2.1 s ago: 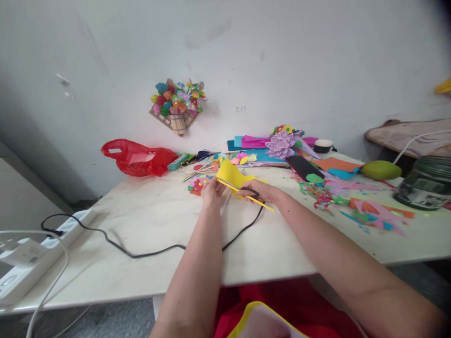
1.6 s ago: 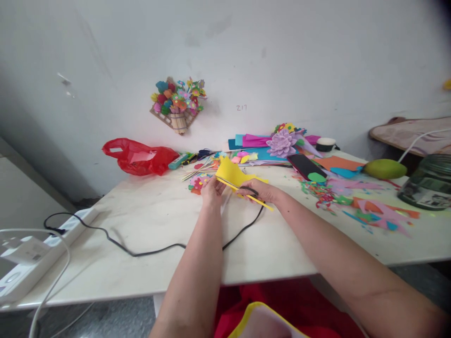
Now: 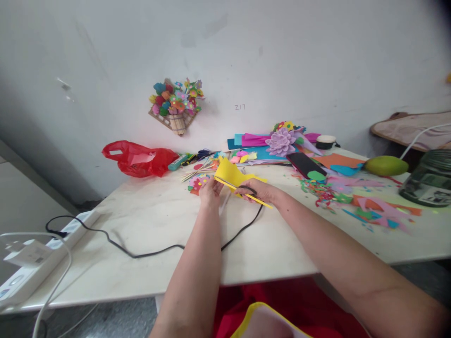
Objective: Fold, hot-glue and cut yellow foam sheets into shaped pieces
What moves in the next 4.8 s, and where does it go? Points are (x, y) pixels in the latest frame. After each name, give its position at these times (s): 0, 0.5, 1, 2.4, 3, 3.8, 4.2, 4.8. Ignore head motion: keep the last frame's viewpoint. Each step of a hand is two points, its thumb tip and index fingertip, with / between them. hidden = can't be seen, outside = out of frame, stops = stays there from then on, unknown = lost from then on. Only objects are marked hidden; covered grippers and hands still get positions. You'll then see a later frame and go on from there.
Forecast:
left hand: (214, 177)/(213, 178) (216, 177)/(216, 177) (217, 177)/(215, 180) (218, 175)/(218, 178) (220, 175)/(220, 180) (222, 174)/(222, 180) stops

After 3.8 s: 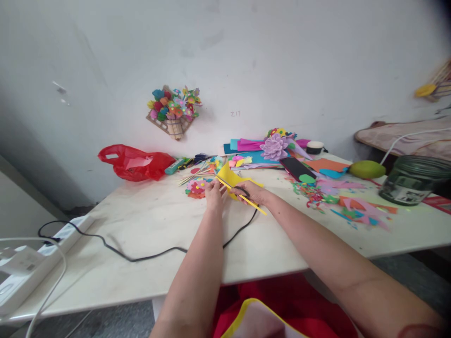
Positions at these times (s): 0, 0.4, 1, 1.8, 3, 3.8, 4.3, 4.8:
yellow foam sheet: (229, 177) (229, 176) (231, 175) (231, 175) (231, 176) (231, 176) (231, 176) (236, 184)
black-handled scissors: (236, 189) (236, 189) (236, 188) (236, 188) (236, 188) (236, 188) (236, 188) (244, 177)
right hand: (230, 190)/(235, 196) (230, 192)/(239, 195) (230, 191)/(233, 195) (230, 190)/(234, 195) (230, 190)/(233, 195) (229, 191)/(234, 195) (229, 191)/(237, 195) (238, 181)/(240, 175)

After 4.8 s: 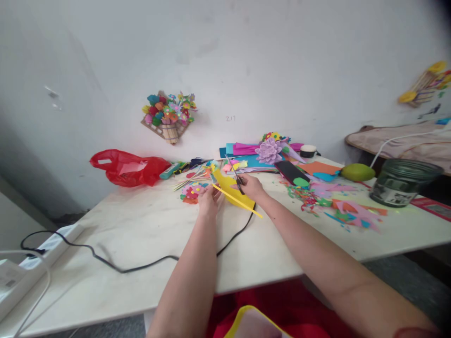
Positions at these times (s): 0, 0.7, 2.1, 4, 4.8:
yellow foam sheet: (231, 189) (235, 191) (226, 188) (229, 187) (218, 180)
black-handled scissors: (239, 181) (258, 184) (266, 186) stops
thin yellow foam strip: (237, 201) (238, 206) (233, 199) (260, 166) (260, 166)
left hand: (215, 185)/(213, 186) (219, 183)/(216, 188) (214, 183)/(212, 185) (217, 185)/(214, 179) (213, 183)/(209, 177)
right hand: (233, 185)/(236, 180) (258, 187)/(262, 183) (234, 204)/(239, 206) unknown

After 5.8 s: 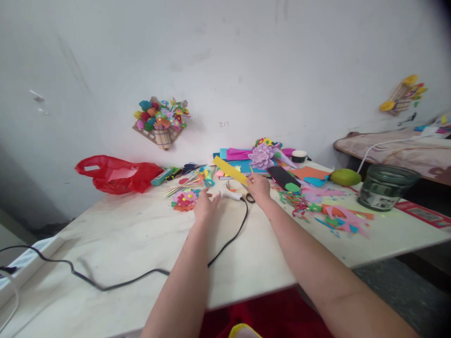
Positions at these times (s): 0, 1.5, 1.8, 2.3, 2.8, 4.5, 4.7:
yellow foam sheet: (231, 171) (229, 172) (229, 173) (231, 170) (236, 167) (216, 168) (223, 168)
white hot glue gun: (231, 194) (231, 194) (231, 194) (230, 195) (228, 192) (222, 198) (222, 198)
pile of colorful foam flowers: (185, 200) (175, 196) (176, 195) (172, 200) stops
right hand: (249, 180)/(248, 181) (248, 183)/(247, 183) (247, 183)/(247, 184) (249, 182)/(249, 182) (251, 180)/(250, 180) (231, 175)/(228, 176) (234, 172)/(232, 174)

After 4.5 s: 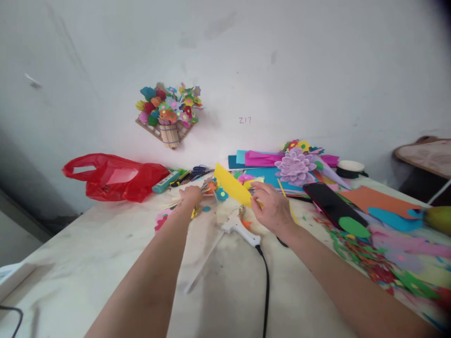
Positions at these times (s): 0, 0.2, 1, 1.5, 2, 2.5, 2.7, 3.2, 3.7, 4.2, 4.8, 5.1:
yellow foam sheet: (233, 185) (244, 187) (246, 198) (258, 189) (262, 188) (263, 185) (262, 188) (254, 213) (255, 220) (260, 223) (259, 225) (256, 226)
white hot glue gun: (238, 227) (238, 227) (238, 227) (238, 227) (238, 227) (238, 227) (238, 227) (245, 231) (233, 229) (228, 231) stops
bunch of wooden sticks with foam flowers: (204, 190) (205, 188) (184, 185) (183, 197) stops
small light green foam piece: hidden hidden (221, 187) (221, 187) (223, 185) (236, 172) (229, 177) stops
left hand: (206, 195)/(200, 193) (200, 194)/(199, 191) (186, 194)/(176, 182) (216, 184)/(210, 182) (221, 188)/(218, 184) (240, 174)/(230, 167) (227, 180)/(226, 178) (235, 231)/(230, 208) (224, 227)/(222, 220) (202, 225)/(210, 218) (195, 211)/(199, 202) (198, 216)/(199, 210)
right hand: (256, 199)/(252, 201) (261, 195)/(258, 198) (256, 197)/(253, 199) (270, 185)/(269, 186) (273, 182)/(273, 184) (276, 180)/(274, 182) (274, 182)/(272, 184) (258, 202)/(257, 205) (263, 210)/(261, 209) (268, 211)/(265, 209) (265, 213)/(264, 212) (262, 215)/(259, 213)

